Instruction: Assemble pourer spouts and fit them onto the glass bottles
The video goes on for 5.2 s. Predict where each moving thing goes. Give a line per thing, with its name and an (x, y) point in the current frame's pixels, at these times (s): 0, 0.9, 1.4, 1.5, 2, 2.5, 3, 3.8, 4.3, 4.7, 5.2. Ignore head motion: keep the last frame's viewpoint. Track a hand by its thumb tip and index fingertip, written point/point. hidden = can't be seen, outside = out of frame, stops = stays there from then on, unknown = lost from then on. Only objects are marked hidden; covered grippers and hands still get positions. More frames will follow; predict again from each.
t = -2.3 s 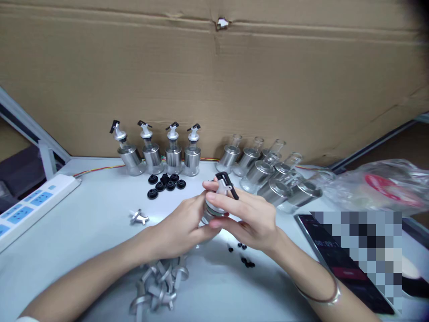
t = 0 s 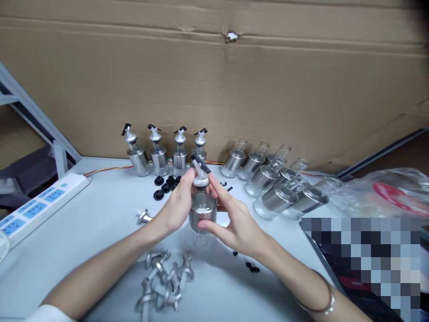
glass bottle with steel sleeve and pourer: (202, 204) (220, 174) (219, 154) (219, 154) (217, 157) stops
silver pourer spout: (143, 216) (143, 216) (143, 216) (143, 216) (143, 216) (143, 216) (143, 216) (145, 215) (146, 214) (205, 242) outside
pile of silver pourer spouts: (165, 280) (165, 280) (165, 280) (165, 280) (165, 280) (165, 280) (165, 280) (159, 276) (155, 255) (156, 247) (156, 236)
left hand: (194, 167)/(214, 187) (211, 177)/(211, 156) (197, 171)/(192, 149) (196, 171)/(190, 148) (195, 175)/(193, 150) (197, 186)/(204, 170) (198, 239)/(205, 233) (146, 217)/(160, 218) (143, 209)/(151, 211) (208, 243)/(206, 239) outside
right hand: (198, 225)/(210, 174) (215, 187)/(224, 155) (213, 159)/(222, 139) (213, 160)/(222, 142) (212, 164)/(220, 148) (215, 176)/(220, 157) (202, 237)/(191, 215) outside/(154, 266) (145, 285)/(145, 262) (152, 243)/(150, 217) (153, 261)/(143, 233)

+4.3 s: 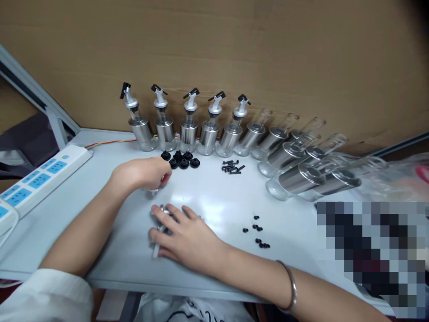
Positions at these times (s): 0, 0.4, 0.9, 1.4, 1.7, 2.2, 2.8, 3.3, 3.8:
silver pourer spout: (153, 189) (237, 226) outside (225, 260) (227, 230) (227, 230) (229, 214) stops
pile of silver pourer spouts: (164, 228) (165, 220) (165, 211) (173, 202) stops
left hand: (150, 184)/(159, 186) (231, 225)/(230, 221) outside/(238, 305) (232, 259)/(228, 244) (235, 224)/(228, 218) (233, 222)/(225, 212) (229, 239)/(227, 220) (230, 239)/(235, 220) (229, 233)/(237, 221)
right hand: (156, 254)/(155, 234) (161, 218)/(158, 193) (162, 233)/(151, 207) (188, 193)/(183, 182) (226, 199)/(231, 207) (230, 226)/(226, 225) (229, 202)/(229, 206) stops

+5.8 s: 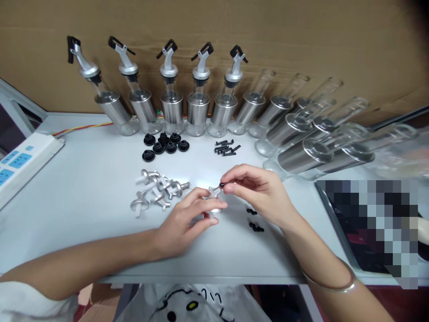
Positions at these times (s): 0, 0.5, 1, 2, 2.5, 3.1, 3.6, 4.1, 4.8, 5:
silver pourer spout: (214, 201) (215, 201) (217, 203) (217, 206) (218, 209) (213, 200) (214, 200) (216, 204) (216, 207) (217, 209)
small black spout cap: (222, 185) (221, 189) (225, 190) (227, 192) (227, 194) (221, 184) (221, 185) (222, 189) stops
left hand: (214, 218)/(227, 210) (215, 218)/(228, 210) (217, 219)/(230, 211) (219, 225)/(229, 212) (220, 228)/(228, 215) (215, 217)/(225, 204) (214, 217)/(224, 203) (217, 221)/(227, 209) (218, 228)/(230, 210) (219, 229)/(231, 214)
right hand: (221, 186)/(222, 184) (219, 191)/(218, 190) (223, 178)/(210, 179) (226, 191)/(212, 195) (226, 192)/(212, 198) (227, 176)/(218, 181) (223, 184)/(221, 195) (221, 184)/(234, 202) (227, 191)/(222, 199) (226, 191)/(223, 202)

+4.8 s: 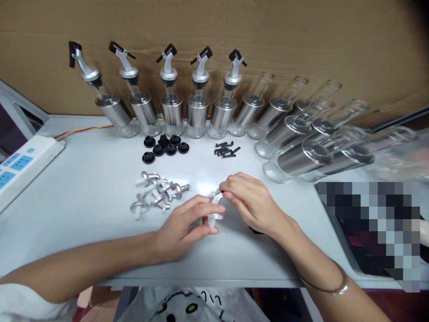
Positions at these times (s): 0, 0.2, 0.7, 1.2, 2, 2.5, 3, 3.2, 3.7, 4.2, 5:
silver pourer spout: (215, 209) (216, 212) (218, 211) (220, 214) (231, 180) (232, 188) (250, 175) (250, 173) (227, 181) (221, 188) (216, 192)
small black spout cap: (222, 192) (223, 193) (225, 196) (228, 199) hidden hidden hidden hidden hidden hidden hidden
black ribbed rubber stopper: (148, 157) (148, 157) (148, 157) (148, 157) (148, 157) (147, 158) (219, 203) (226, 229) (205, 193) stops
left hand: (217, 231)/(229, 212) (218, 231)/(230, 216) (218, 228)/(231, 216) (219, 230)/(231, 221) (153, 153)/(156, 151) (149, 155)/(148, 158) (202, 197)/(198, 202) (219, 221)/(213, 224) (201, 191)/(195, 194) (199, 191)/(195, 195) (196, 193)/(193, 197)
right hand: (226, 193)/(221, 201) (225, 194)/(223, 204) (224, 190)/(227, 208) (213, 195)/(222, 207) (239, 165)/(234, 177) (230, 169)/(231, 186) (255, 156)/(252, 173) (258, 155)/(252, 171) (234, 171)/(234, 178) (227, 176)/(226, 186) (221, 185)/(223, 191)

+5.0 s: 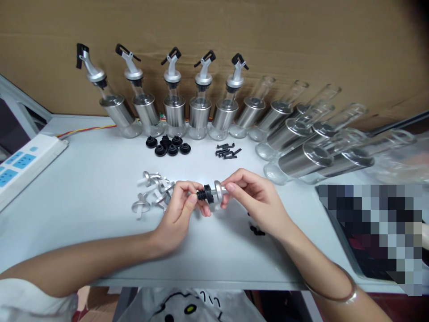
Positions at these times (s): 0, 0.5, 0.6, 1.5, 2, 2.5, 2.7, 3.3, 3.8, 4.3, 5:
silver pourer spout: (219, 192) (217, 194) (217, 194) (214, 193) (213, 192) (215, 195) (215, 196) (217, 200) (213, 202) (213, 207) (212, 211)
small black spout cap: hidden hidden hidden (232, 190) (233, 191) (235, 193) (236, 194) (233, 198) (230, 201) hidden hidden
black ribbed rubber stopper: (206, 194) (206, 196) (206, 194) (204, 196) (203, 192) (204, 194) (205, 196) (207, 202) (203, 202) (206, 208) (203, 211)
left hand: (198, 193)/(195, 197) (198, 195)/(195, 198) (198, 195)/(195, 198) (203, 200)/(197, 196) (207, 195)/(200, 191) (206, 196)/(206, 198) (207, 201)/(206, 200) (208, 207)/(206, 206) (206, 201)/(203, 209) (206, 207)/(201, 215) (206, 213)/(200, 216)
right hand: (224, 185)/(225, 191) (222, 189)/(221, 195) (221, 188)/(220, 194) (217, 196)/(214, 193) (221, 196)/(213, 193) (222, 200)/(216, 195) (222, 199)/(215, 196) (218, 203)/(219, 202) (215, 207)/(216, 207) (212, 203)/(224, 209) (211, 213)/(217, 217)

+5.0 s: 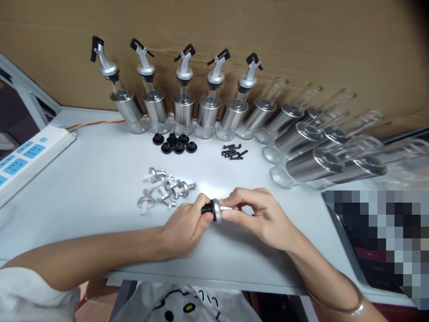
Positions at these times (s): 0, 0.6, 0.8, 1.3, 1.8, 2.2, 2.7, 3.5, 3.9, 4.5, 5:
silver pourer spout: (219, 210) (219, 199) (221, 192) (216, 196) (215, 201) (214, 203) (214, 207) (215, 200) (212, 204) (216, 193) (215, 197)
black ribbed rubber stopper: (209, 210) (211, 204) (217, 198) (216, 202) (214, 208) (213, 210) (214, 213) (215, 207) (213, 212) (217, 205) (218, 209)
left hand: (212, 212)/(205, 215) (204, 205)/(205, 214) (210, 201)/(203, 210) (211, 202)/(201, 204) (213, 212)/(200, 207) (210, 220)/(201, 209) (211, 223)/(200, 212) (214, 214)/(207, 193) (211, 220)/(211, 200) (217, 212)/(211, 196) (219, 216)/(222, 199)
right hand: (218, 212)/(224, 217) (223, 196)/(215, 191) (225, 197)/(213, 190) (221, 208)/(211, 194) (221, 215)/(209, 201) (221, 222)/(207, 208) (223, 224)/(213, 216) (219, 214)/(214, 202) (221, 218)/(216, 210) (225, 212)/(227, 199) (226, 203)/(223, 206)

